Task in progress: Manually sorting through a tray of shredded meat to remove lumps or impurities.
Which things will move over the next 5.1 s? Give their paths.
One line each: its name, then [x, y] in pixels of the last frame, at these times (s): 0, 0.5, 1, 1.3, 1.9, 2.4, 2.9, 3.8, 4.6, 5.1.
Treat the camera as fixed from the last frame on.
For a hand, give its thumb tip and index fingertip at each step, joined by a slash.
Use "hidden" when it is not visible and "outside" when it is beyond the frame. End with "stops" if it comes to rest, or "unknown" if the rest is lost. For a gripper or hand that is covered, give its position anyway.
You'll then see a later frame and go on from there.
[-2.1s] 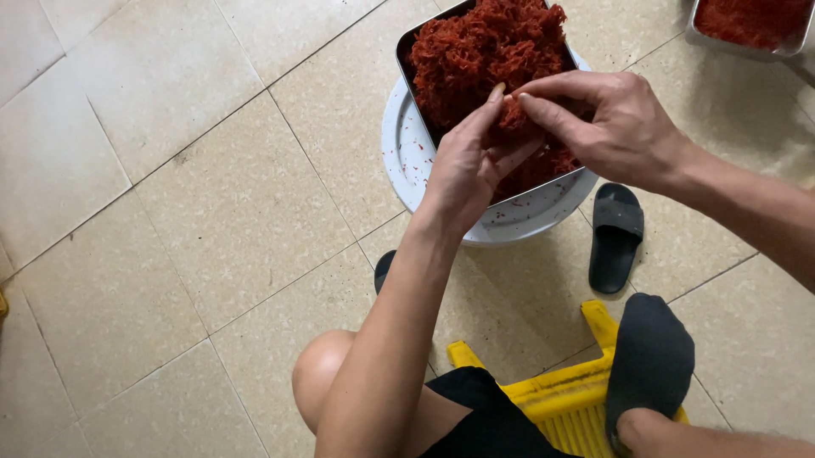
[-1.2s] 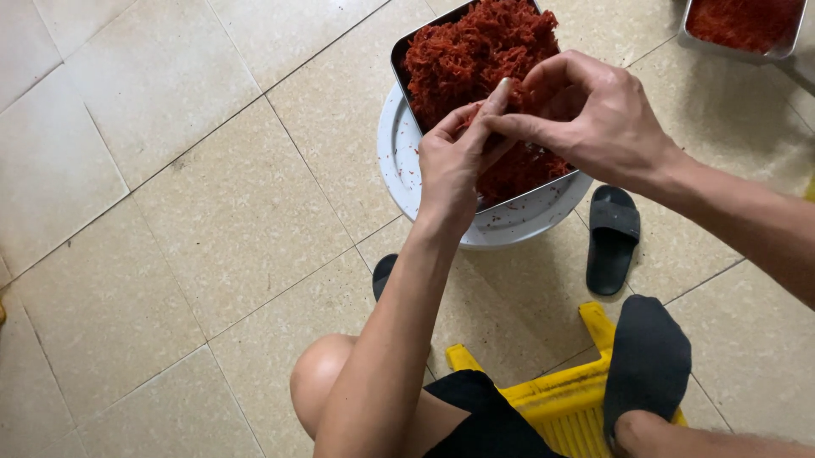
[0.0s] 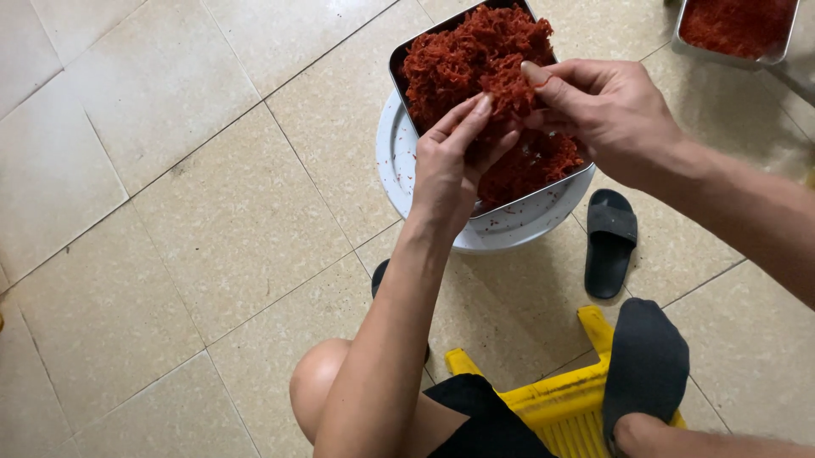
clump of red shredded meat: [506, 102] [513, 106] [496, 114] [498, 127] [499, 142] [481, 145] [486, 153] [501, 136] [516, 128] [515, 123]
left hand: [481, 109]/[493, 94] [497, 117]/[503, 100] [481, 101]/[496, 97] [490, 112]/[494, 98] [504, 123]/[511, 110] [477, 116]/[496, 103] [499, 115]/[505, 117] [512, 131]/[511, 131] [513, 128]/[520, 126] [506, 127]/[512, 123]
right hand: [536, 82]/[524, 92] [538, 86]/[526, 98] [537, 92]/[515, 87] [541, 90]/[526, 92] [544, 86]/[536, 95] [574, 73]/[539, 91] [542, 120]/[543, 126] [548, 105]/[542, 107] [532, 103]/[522, 111] [530, 108]/[519, 116]

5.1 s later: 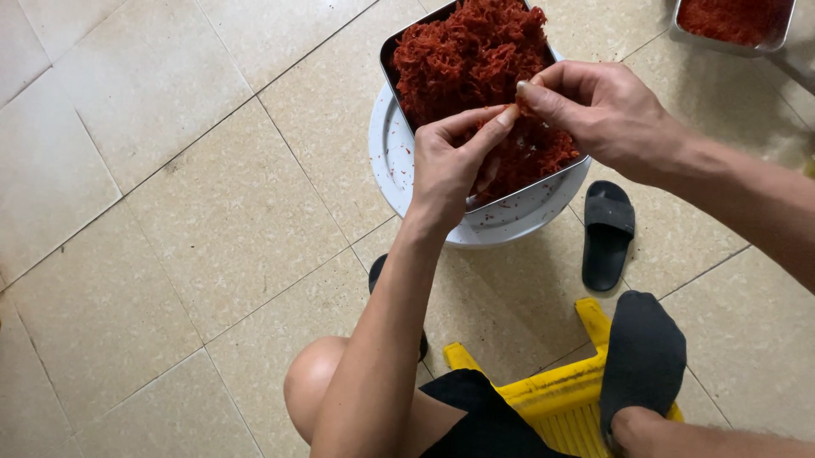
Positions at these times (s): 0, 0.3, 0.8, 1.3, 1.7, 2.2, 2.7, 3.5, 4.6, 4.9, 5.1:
clump of red shredded meat: [516, 112] [515, 103] [515, 111] [516, 98] [514, 104] [515, 95] [510, 96] [505, 97] [508, 93] stops
left hand: [507, 116]/[513, 111] [500, 112]/[507, 107] [511, 118]/[513, 112] [504, 108]/[506, 101] [513, 110]/[513, 102] [501, 105]/[503, 98] [500, 104]/[501, 97] [496, 105]/[499, 102] [501, 107]/[501, 99] [508, 109]/[508, 98] [511, 109]/[508, 97]
right hand: [531, 96]/[520, 104] [542, 94]/[527, 92] [528, 107]/[524, 108] [544, 96]/[540, 81] [530, 101]/[527, 102] [543, 94]/[532, 85] [528, 97]/[521, 100] [526, 101]/[522, 95] [526, 88]/[519, 98] [524, 94]/[519, 103] [526, 93]/[518, 105]

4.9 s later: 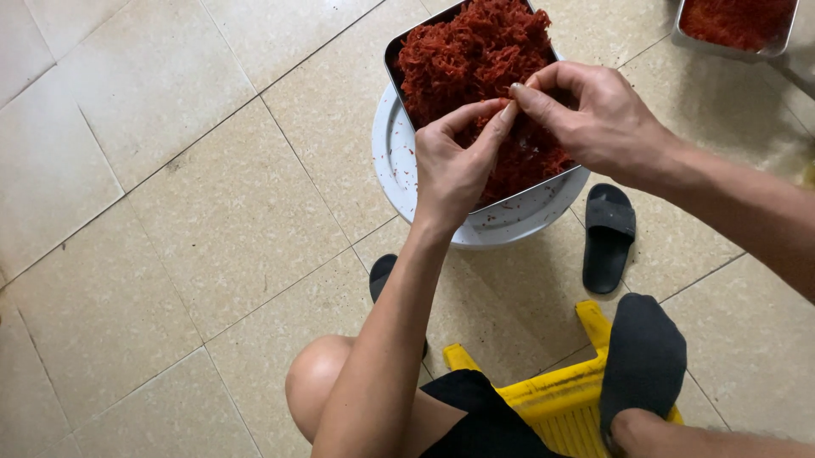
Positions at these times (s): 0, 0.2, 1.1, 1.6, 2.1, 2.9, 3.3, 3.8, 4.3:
clump of red shredded meat: [512, 99] [514, 99] [498, 125] [489, 141] [508, 104] [510, 108] [511, 105] [514, 100] [509, 107]
left hand: [508, 112]/[508, 101] [511, 112]/[508, 100] [504, 120]/[493, 118] [479, 98]/[498, 105] [501, 116]/[506, 106] [498, 117]/[497, 109] [500, 117]/[503, 94] [505, 115]/[510, 103] [508, 119]/[508, 108]
right hand: [524, 97]/[519, 107] [526, 96]/[518, 108] [532, 116]/[526, 103] [518, 126]/[512, 116] [526, 98]/[518, 94] [539, 82]/[530, 101] [530, 85]/[526, 110] [526, 87]/[520, 121] [521, 103]/[520, 100]

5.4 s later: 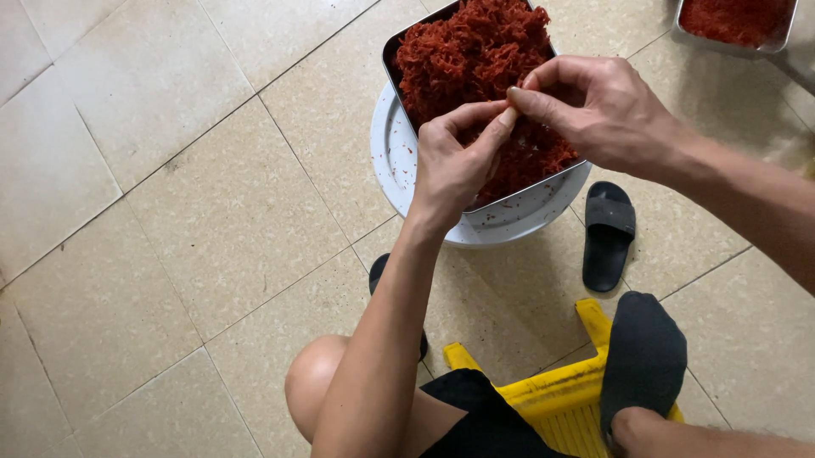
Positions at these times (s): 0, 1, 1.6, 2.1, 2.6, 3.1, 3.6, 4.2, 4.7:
left hand: [509, 116]/[509, 104] [490, 105]/[497, 98] [512, 125]/[515, 108] [506, 125]/[505, 97] [513, 127]/[512, 106] [518, 125]/[512, 116] [518, 127]/[510, 129] [508, 121]/[513, 112] [509, 117]/[506, 108]
right hand: [523, 104]/[520, 101] [549, 79]/[531, 86] [526, 104]/[511, 95] [535, 93]/[531, 93] [521, 106]/[517, 97] [543, 89]/[531, 90] [526, 113]/[520, 105] [534, 90]/[525, 96] [532, 95]/[524, 107]

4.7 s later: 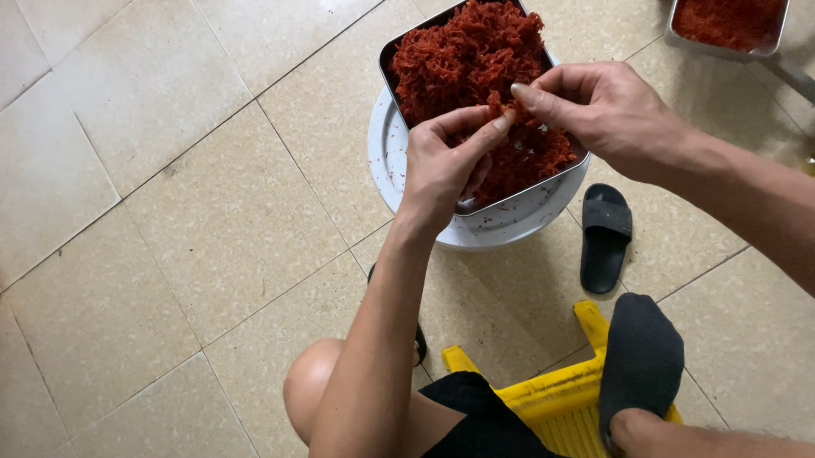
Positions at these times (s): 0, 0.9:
clump of red shredded meat: [506, 107] [481, 102]
left hand: [505, 121]/[502, 113] [486, 110]/[487, 114]
right hand: [528, 100]/[520, 112] [538, 89]/[529, 94]

